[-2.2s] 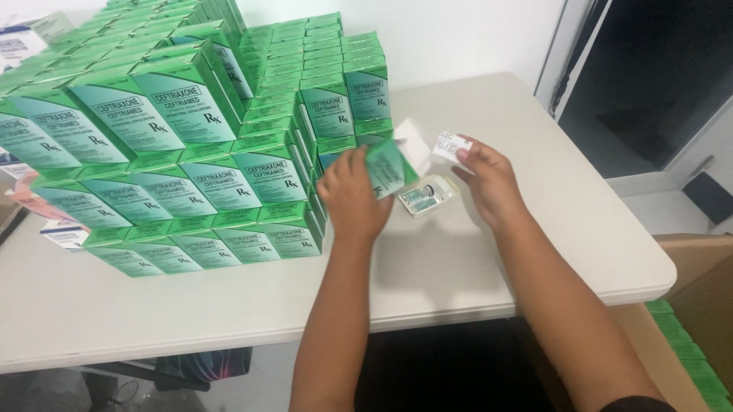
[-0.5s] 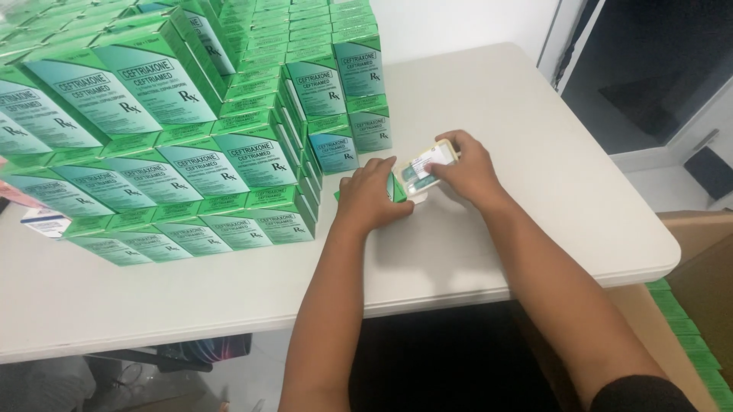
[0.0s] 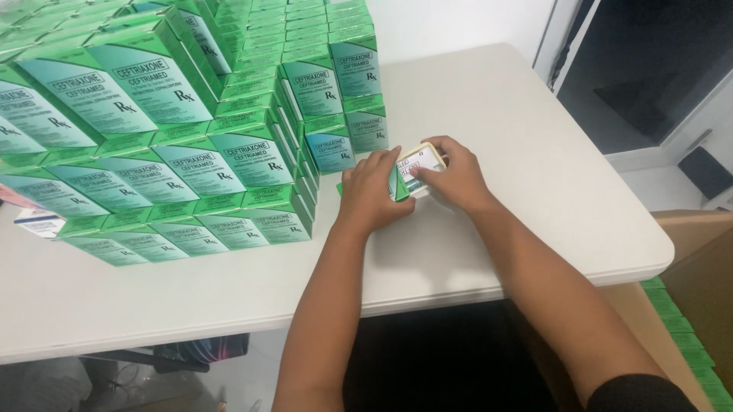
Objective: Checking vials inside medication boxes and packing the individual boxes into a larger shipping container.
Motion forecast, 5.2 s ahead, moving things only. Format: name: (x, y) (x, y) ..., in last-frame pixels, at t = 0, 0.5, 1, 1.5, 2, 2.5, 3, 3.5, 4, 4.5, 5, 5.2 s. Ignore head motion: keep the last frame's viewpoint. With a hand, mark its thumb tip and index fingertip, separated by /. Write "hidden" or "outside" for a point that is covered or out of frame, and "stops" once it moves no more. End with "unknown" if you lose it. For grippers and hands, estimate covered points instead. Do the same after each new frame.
green ceftriaxone box: (378, 187) (382, 185) (391, 173) (401, 189) (404, 190) (398, 188) (411, 193) (709, 274) outside outside hidden hidden
left hand: (409, 207)/(398, 150) (414, 202)/(402, 143) (416, 189)/(391, 130) (419, 180)/(400, 146) (425, 187)/(410, 146) (415, 191)/(391, 143) (425, 204)/(398, 178) (699, 283)/(699, 228) outside outside outside outside
right hand: (414, 172)/(426, 146) (413, 171)/(418, 145) (417, 158)/(411, 144) (425, 150)/(415, 136) (415, 172)/(407, 154) (400, 181)/(385, 161) (422, 175)/(422, 153) outside outside/(722, 373) outside/(732, 404) outside (721, 284)/outside

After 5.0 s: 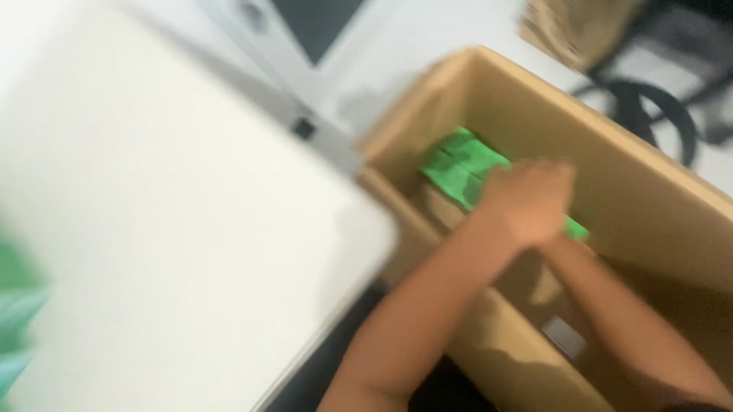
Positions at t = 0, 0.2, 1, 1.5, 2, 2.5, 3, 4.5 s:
green and blue ceftriaxone box: outside outside outside outside (3, 336) (10, 336) (17, 330) outside
left hand: (552, 197)/(554, 176) (453, 182)/(457, 131) outside (49, 331)/outside (71, 313)/outside (76, 313)/outside (74, 320)/outside (83, 323)/outside
right hand: (499, 171)/(519, 176) (419, 155)/(428, 139) outside (3, 317)/(24, 290) (21, 292)/(32, 280) (33, 280)/outside (60, 267)/(49, 269) (47, 325)/(11, 320)

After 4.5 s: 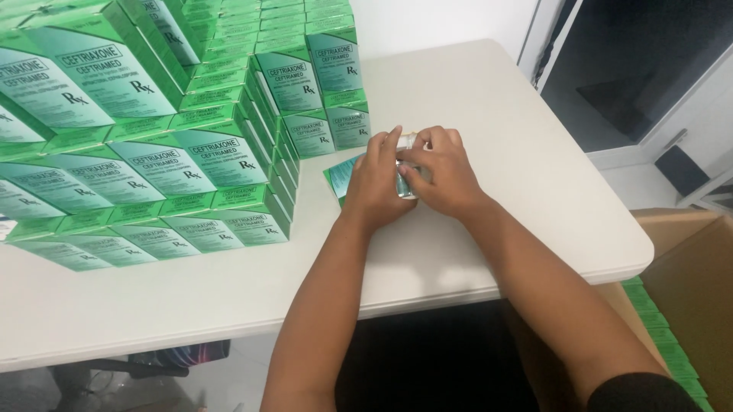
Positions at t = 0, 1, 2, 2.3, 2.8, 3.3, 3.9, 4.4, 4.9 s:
green and blue ceftriaxone box: (357, 180) (354, 178) (354, 178) (354, 178) (354, 178) (354, 178) (368, 178) (372, 179) (372, 182)
white plastic vial tray: (409, 166) (420, 184) (413, 173) (411, 175) (415, 176) (418, 166) (421, 155) (418, 165) (406, 177)
glass vial with green label: (404, 179) (416, 171) (404, 181) (402, 183) (407, 184) (409, 173) (414, 151) (413, 160) (410, 159)
left hand: (411, 186)/(395, 128) (422, 203)/(409, 137) (422, 200)/(404, 162) (418, 204)/(403, 164) (421, 205)/(409, 166) (430, 207)/(396, 139) (397, 184)/(385, 161) (405, 197)/(384, 155) (417, 211)/(393, 160)
right hand: (405, 173)/(398, 158) (416, 150)/(427, 147) (415, 167)/(418, 160) (422, 159)/(427, 138) (422, 154)/(428, 135) (427, 147)/(429, 140) (437, 147)/(438, 142) (436, 159)/(439, 156) (406, 168)/(411, 153)

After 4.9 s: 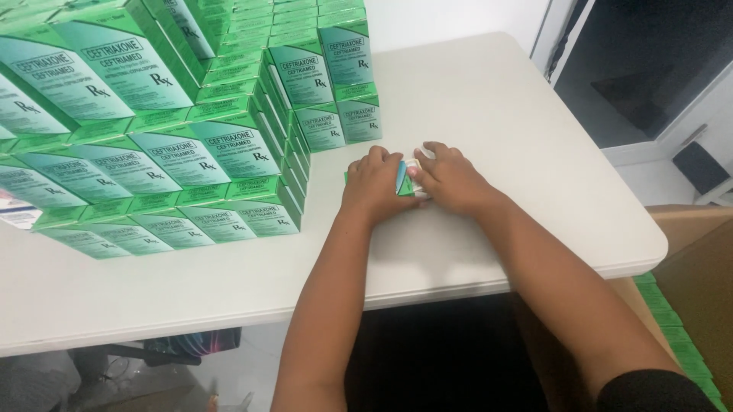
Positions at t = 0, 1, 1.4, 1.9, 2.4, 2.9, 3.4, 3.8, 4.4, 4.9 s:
green and blue ceftriaxone box: (381, 181) (381, 165) (377, 144) (366, 130) (390, 118) (350, 137) (366, 171) (364, 188) (374, 189) (374, 185)
white plastic vial tray: (415, 176) (418, 161) (439, 165) (418, 181) (418, 181) (418, 181) (423, 178) (441, 154) (420, 172) (411, 172)
glass vial with green label: (419, 159) (412, 157) (433, 163) (424, 168) (414, 174) (414, 174) hidden hidden hidden hidden
folded paper leaflet: hidden hidden hidden hidden (443, 142) (428, 139) (421, 181) (438, 158) (413, 180) (408, 175)
left hand: (426, 211)/(402, 159) (418, 187)/(400, 139) (408, 159)/(358, 125) (392, 148)/(379, 131) (395, 154)/(395, 123) (376, 156)/(373, 114) (386, 189)/(373, 130) (396, 181)/(383, 170) (412, 208)/(394, 161) (414, 212)/(393, 156)
right hand: (415, 167)/(420, 153) (439, 153)/(440, 140) (468, 146)/(462, 139) (411, 177)/(410, 165) (411, 175)/(412, 146) (429, 150)/(424, 149) (427, 179)/(443, 150) (438, 156)/(447, 140) (420, 177)/(428, 156) (408, 181)/(421, 152)

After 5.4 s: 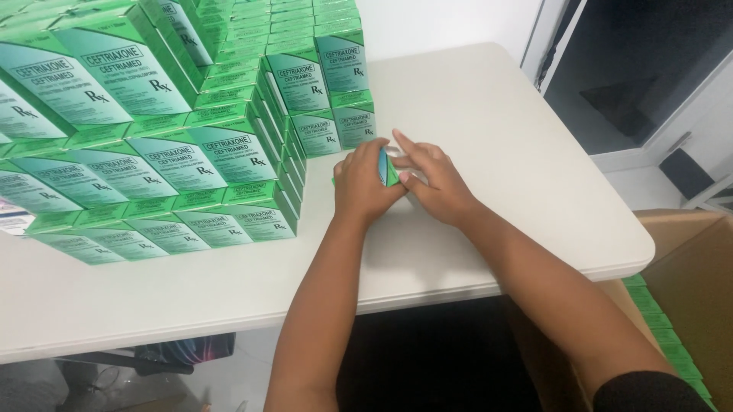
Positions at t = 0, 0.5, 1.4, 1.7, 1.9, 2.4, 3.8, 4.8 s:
green and blue ceftriaxone box: (371, 172) (397, 183) (406, 183) (503, 202) (666, 273) outside hidden hidden
green ceftriaxone box: (233, 151) (233, 151) (233, 151) (233, 151) hidden hidden hidden (166, 184)
left hand: (410, 181)/(388, 143) (415, 170)/(399, 142) (422, 200)/(394, 136) (494, 206)/(488, 150) (657, 272)/(678, 213) (706, 409)/(703, 388) (647, 257)/(662, 202) (215, 202)/(130, 180)
right hand: (405, 174)/(397, 134) (417, 156)/(412, 132) (405, 176)/(398, 143) (528, 184)/(518, 133) (723, 273)/(696, 218) outside (609, 228)/(621, 204) (181, 183)/(167, 127)

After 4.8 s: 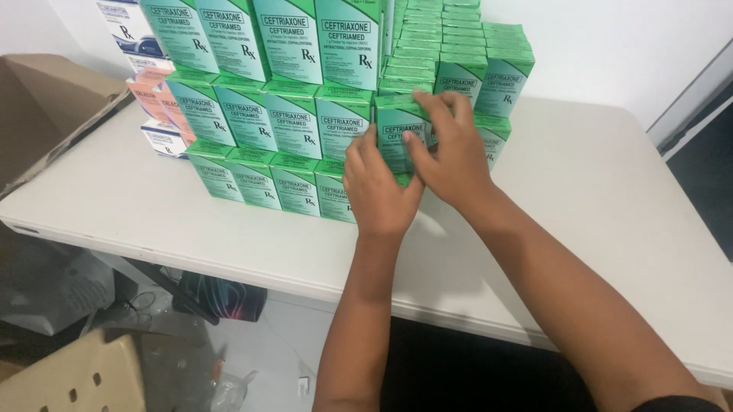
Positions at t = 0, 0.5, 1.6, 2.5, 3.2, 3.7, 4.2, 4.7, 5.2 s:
green ceftriaxone box: (403, 135) (495, 158) (531, 193) (492, 195) stops
white plastic vial tray: hidden hidden hidden (545, 198) (546, 202) (546, 204) (546, 211) (550, 218) (542, 207)
folded paper leaflet: hidden hidden hidden (543, 224) (574, 266) stops
glass vial with green label: hidden hidden hidden (538, 199) (533, 209) (533, 212) (550, 203) (539, 208) (529, 214)
left hand: (422, 162)/(371, 124) (491, 177)/(493, 128) (524, 213)/(565, 179) (508, 226)/(530, 173) (542, 235)/(550, 164) (535, 235)/(552, 167) (539, 240)/(552, 174) (542, 251)/(558, 178) (543, 244)/(550, 191)
right hand: (409, 138)/(421, 90) (514, 161)/(521, 144) (546, 201)/(538, 196) (579, 185)/(571, 197) (562, 192)/(572, 173) (540, 210)/(544, 195) (569, 192)/(560, 179) (555, 194)/(558, 191) (546, 207)/(547, 200)

